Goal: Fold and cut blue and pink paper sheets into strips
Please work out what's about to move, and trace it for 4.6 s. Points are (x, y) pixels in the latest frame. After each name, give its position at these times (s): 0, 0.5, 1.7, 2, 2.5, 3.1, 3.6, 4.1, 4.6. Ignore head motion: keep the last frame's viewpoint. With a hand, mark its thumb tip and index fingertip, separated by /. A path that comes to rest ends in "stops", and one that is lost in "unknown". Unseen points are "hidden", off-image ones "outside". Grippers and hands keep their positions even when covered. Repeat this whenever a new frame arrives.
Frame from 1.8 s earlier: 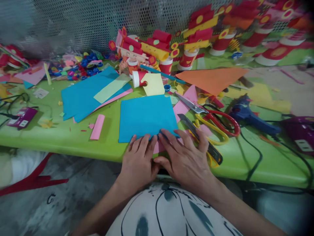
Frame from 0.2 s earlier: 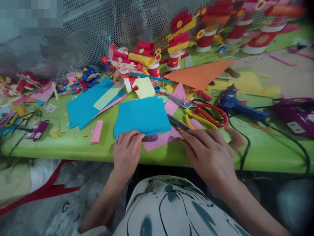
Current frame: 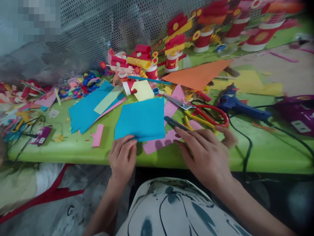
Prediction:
blue paper sheet: (141, 119) (147, 122) (147, 118) (146, 117) (146, 116) (142, 113) (139, 117) (139, 119) (136, 120)
black and yellow utility knife: (181, 127) (180, 119) (180, 119) (180, 119) (180, 119) (180, 119) (186, 128) (183, 131) (181, 130)
left hand: (134, 143)/(138, 142) (133, 143)/(136, 143) (142, 145)/(142, 143) (141, 142)/(143, 138) (141, 141)/(143, 138) (138, 140)/(139, 137) (142, 140)/(143, 136) (145, 142)/(145, 137) (140, 140)/(142, 137)
right hand: (180, 138)/(175, 129) (167, 138)/(159, 131) (167, 133)/(159, 127) (168, 132)/(159, 125) (165, 132)/(158, 125) (158, 139)/(149, 132) (182, 132)/(181, 121) (185, 131)/(188, 128) (182, 132)/(185, 127)

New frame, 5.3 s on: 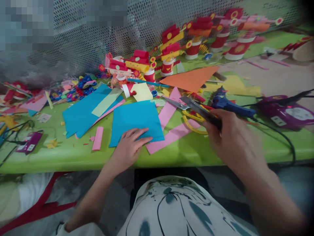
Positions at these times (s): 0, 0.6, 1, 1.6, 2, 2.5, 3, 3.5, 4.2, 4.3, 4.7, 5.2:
blue paper sheet: (136, 121) (140, 125) (141, 125) (141, 125) (142, 125) (144, 124) (144, 125) (143, 125) (143, 125) (144, 126) stops
black and yellow utility knife: (202, 113) (199, 153) (198, 153) (194, 158) (193, 160) (196, 160) (195, 160) (188, 163) (175, 165) (176, 165) (175, 164) (172, 162)
left hand: (140, 143)/(152, 139) (143, 147)/(156, 139) (142, 149)/(157, 149) (145, 151)/(159, 148) (149, 157)/(161, 148) (155, 161)/(165, 145) (157, 166)/(167, 143) (158, 169)/(168, 143) (158, 168)/(169, 139) (155, 154)/(167, 134) (136, 149)/(150, 148) (137, 149)/(151, 148)
right hand: (202, 124)/(205, 114) (201, 160)/(197, 149) (201, 161)/(195, 149) (198, 165)/(190, 154) (198, 168)/(188, 156) (200, 167)/(192, 155) (198, 166)/(191, 155) (190, 169)/(184, 158) (175, 169)/(171, 159) stops

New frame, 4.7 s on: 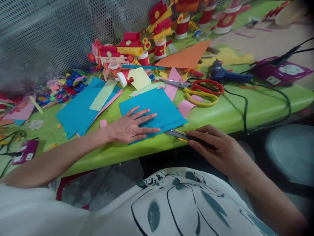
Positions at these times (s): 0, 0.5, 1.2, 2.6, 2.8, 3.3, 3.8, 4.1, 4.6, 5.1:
blue paper sheet: (152, 112) (151, 111) (152, 112) (153, 112) (154, 112) (151, 112) (151, 111) (149, 109) stops
black and yellow utility knife: (189, 138) (186, 137) (175, 143) (153, 147) (153, 147) (175, 147) (203, 99) (201, 94) (210, 98) (210, 99)
left hand: (146, 135)/(160, 131) (146, 135)/(160, 130) (147, 135)/(160, 130) (147, 135)/(160, 127) (147, 135)/(160, 127) (146, 135)/(158, 126) (149, 135)/(157, 127) (158, 140)/(156, 126) (158, 127)/(156, 129) (156, 129)/(152, 131)
right hand: (190, 142)/(184, 134) (189, 143)/(183, 134) (178, 148)/(172, 138) (155, 151)/(149, 144) (155, 151)/(149, 143) (184, 149)/(176, 140) (204, 104)/(201, 95) (202, 101)/(200, 91) (209, 104)/(207, 92) (210, 104)/(209, 92)

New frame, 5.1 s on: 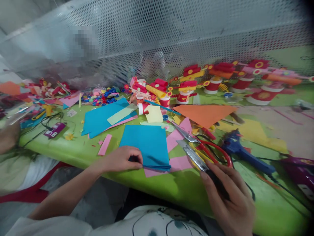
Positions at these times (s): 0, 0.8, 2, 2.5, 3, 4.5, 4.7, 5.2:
blue paper sheet: (146, 144) (143, 147) (142, 146) (141, 146) (141, 146) (141, 147) (140, 147) (139, 149)
black and yellow utility knife: (204, 168) (204, 169) (189, 156) (175, 153) (171, 145) stops
narrow blue paper strip: (153, 167) (162, 107) (155, 105) stops
left hand: (143, 166)/(140, 166) (154, 106)/(152, 109) (120, 166)/(123, 159) (120, 164)/(122, 163) (119, 157)/(117, 161) (114, 167)/(122, 163) (112, 171)/(121, 167) (112, 175)/(117, 172)
right hand: (203, 173)/(204, 161) (203, 174)/(202, 161) (189, 161)/(193, 156) (166, 170)/(165, 166) (165, 163)/(168, 166) (174, 166)/(167, 167) (171, 166)/(167, 165) (171, 168)/(167, 167)

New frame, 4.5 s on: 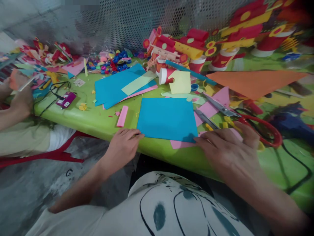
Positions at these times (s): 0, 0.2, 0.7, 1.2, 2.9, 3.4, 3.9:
left hand: (138, 138)/(145, 136) (135, 142)/(143, 139) (136, 146)/(140, 143) (136, 142)/(143, 138) (139, 133)/(135, 139) (137, 135)/(133, 132) (135, 135)/(136, 131)
right hand: (209, 141)/(197, 141) (206, 140)/(197, 139) (204, 142)/(195, 141) (192, 142)/(198, 140) (196, 134)/(202, 139) unknown

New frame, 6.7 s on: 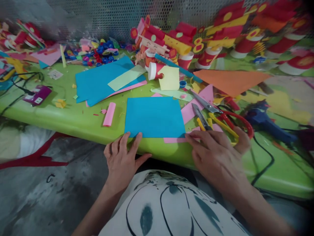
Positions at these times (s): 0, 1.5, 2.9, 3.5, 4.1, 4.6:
left hand: (147, 152)/(141, 134) (128, 133)/(130, 135) (125, 130)/(128, 124) (127, 133)/(137, 132) (154, 150)/(147, 129) (166, 156)/(149, 131)
right hand: (197, 144)/(186, 139) (186, 129)/(183, 133) (184, 127)/(184, 131) (183, 126)/(184, 131) (196, 137)/(182, 138) (192, 138)/(182, 135)

